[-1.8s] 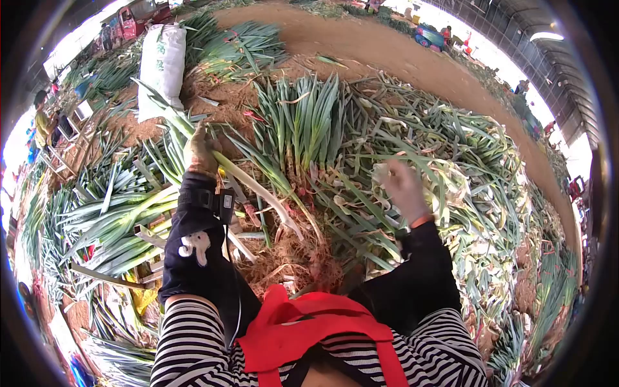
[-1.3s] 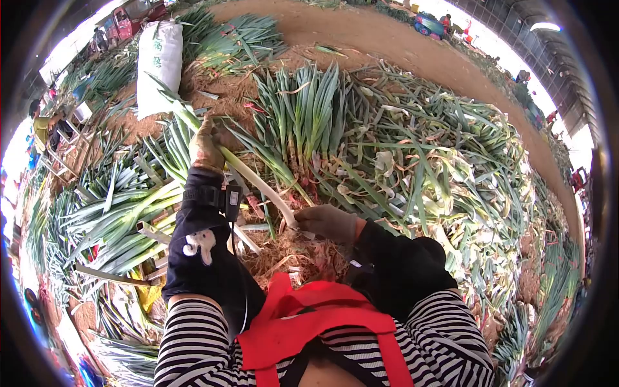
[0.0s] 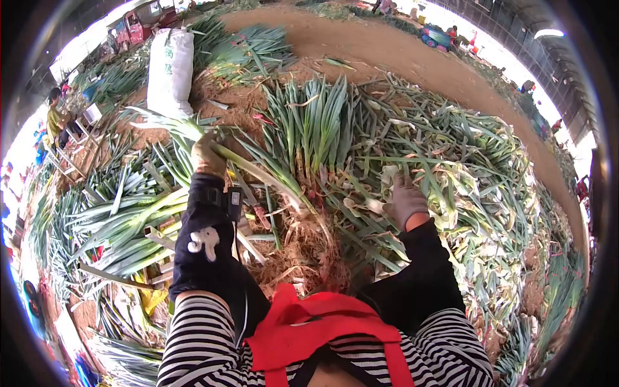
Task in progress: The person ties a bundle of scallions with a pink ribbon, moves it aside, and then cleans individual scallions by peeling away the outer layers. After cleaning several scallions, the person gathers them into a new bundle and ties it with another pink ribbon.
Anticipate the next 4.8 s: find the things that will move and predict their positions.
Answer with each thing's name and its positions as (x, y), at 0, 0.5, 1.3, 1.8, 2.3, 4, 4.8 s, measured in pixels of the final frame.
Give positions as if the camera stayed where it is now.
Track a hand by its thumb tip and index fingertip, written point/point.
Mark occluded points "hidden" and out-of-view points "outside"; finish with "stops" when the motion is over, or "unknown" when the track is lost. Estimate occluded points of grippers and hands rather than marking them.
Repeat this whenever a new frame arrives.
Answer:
long scallion with curved white stem: (222, 152) (262, 142) (276, 160) (278, 167) (277, 159) (232, 159) (222, 158)
left hand: (208, 129)/(214, 133) (256, 122)/(243, 120) (280, 131)/(291, 146) (278, 147)/(275, 136) (270, 129)/(288, 137) (185, 130)/(217, 121) (174, 132)/(200, 122)
right hand: (386, 191)/(389, 185) (334, 214)/(345, 180) (323, 188)/(326, 187) (322, 201)/(325, 198) (326, 204)/(321, 201) (336, 194)/(330, 193) (322, 209)/(322, 206)

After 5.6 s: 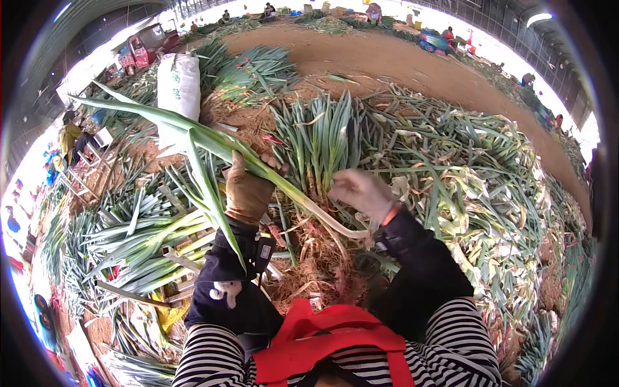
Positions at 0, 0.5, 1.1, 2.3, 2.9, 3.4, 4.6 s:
long scallion with curved white stem: (253, 163) (269, 171) (275, 164) (276, 176) (307, 169) (325, 182) (198, 187)
left hand: (234, 153)/(253, 149) (253, 154)/(274, 155) (271, 161)/(293, 169) (261, 155)/(291, 147) (313, 183)/(327, 190) (338, 200)/(340, 214) (178, 171)/(197, 176)
right hand: (335, 195)/(340, 176) (311, 205)/(319, 201) (385, 153)/(401, 137) (348, 162)/(338, 171) (323, 178)/(318, 181) (327, 186)/(324, 178) (303, 261)/(298, 255)

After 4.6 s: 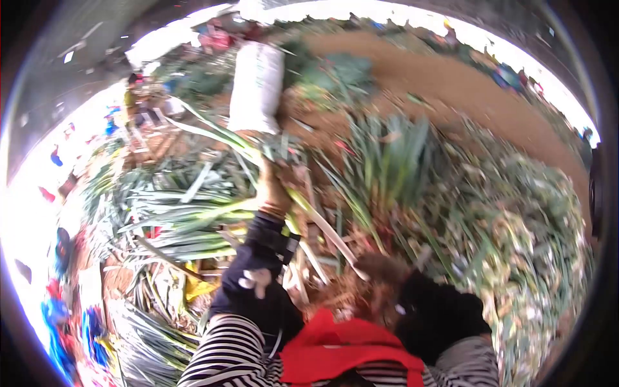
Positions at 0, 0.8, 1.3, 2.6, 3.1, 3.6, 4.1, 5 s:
long scallion with curved white stem: (276, 176) (266, 181) (285, 219) (283, 197) hidden hidden hidden hidden
long scallion with straight stem: (358, 208) (358, 208) (358, 208) (360, 182) (368, 174) (352, 161) (303, 169) (336, 179)
left hand: (260, 156)/(278, 166) (260, 180)/(270, 177) (256, 187)/(258, 183) (334, 197)/(331, 195) (364, 194)/(366, 186) (340, 165)/(352, 170) (306, 146)/(332, 148) (339, 171)/(342, 174)
right hand: (356, 272)/(352, 265) (309, 236)/(291, 256) (302, 284)/(309, 285) (391, 216)/(383, 211) (372, 263)/(362, 257) (384, 231)/(382, 235) (388, 223)/(388, 214) (364, 206)/(357, 200)

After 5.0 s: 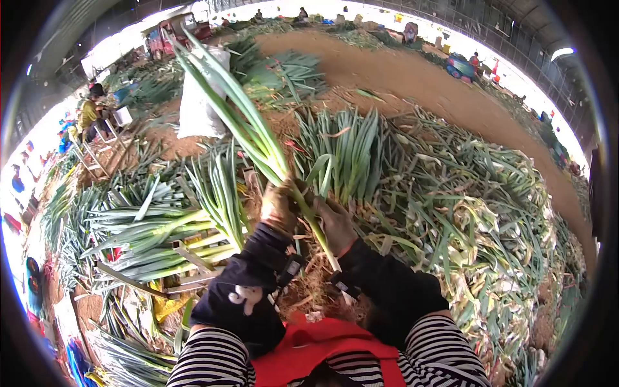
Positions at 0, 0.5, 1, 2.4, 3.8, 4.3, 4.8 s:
long scallion with straight stem: (286, 182) (244, 178) (200, 192) (216, 179) hidden hidden hidden
left hand: (288, 175)/(291, 177) (227, 162)/(235, 161) (180, 175)/(182, 176) (215, 166)/(200, 159) (242, 178)/(248, 173) (259, 183)/(264, 182) (271, 186)/(276, 187)
right hand: (317, 209)/(310, 203) (319, 231)/(317, 229) (374, 259)/(374, 253) (330, 210)/(324, 215) (338, 272)/(344, 261) (324, 299)/(321, 294) (346, 258)/(345, 246)

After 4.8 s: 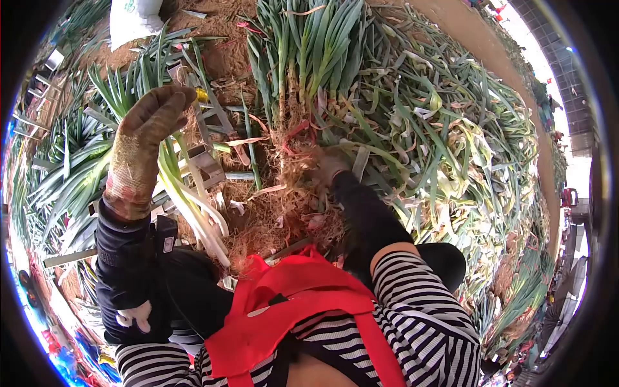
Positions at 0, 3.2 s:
pink ribbon: (296, 135) (411, 346)
left hand: (173, 96)/(189, 92) (329, 108)/(341, 125)
right hand: (314, 171)/(313, 154) (505, 212)/(448, 216)

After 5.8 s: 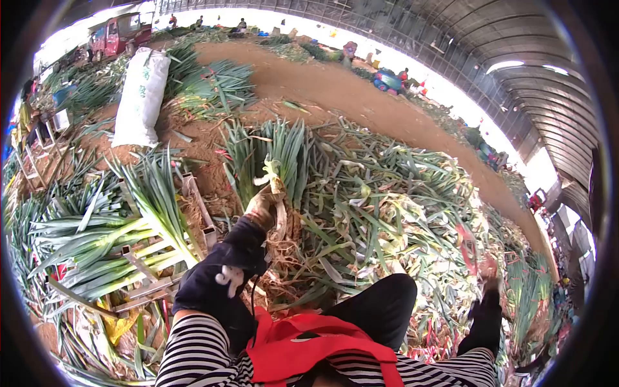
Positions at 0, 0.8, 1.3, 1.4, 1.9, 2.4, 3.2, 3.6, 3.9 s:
leafy green scallion: (276, 184) (261, 106) (246, 112) (247, 136) (217, 174) (234, 169) (192, 170) (217, 163) (228, 175)
left hand: (281, 192)/(281, 184) (277, 187)/(274, 145) (223, 173)/(224, 171) (215, 165)/(205, 162) (233, 164)/(236, 166) (213, 153)/(238, 145) (148, 166)/(182, 142) (220, 158)/(230, 153) (210, 159)/(224, 155)
right hand: (486, 271)/(490, 267) (334, 135)/(327, 134) (249, 130)/(247, 138) (252, 157)/(255, 161) (256, 207)/(256, 203) (290, 180)/(280, 184) (267, 226)/(272, 214) (279, 204)/(290, 197) (271, 194)/(285, 181)

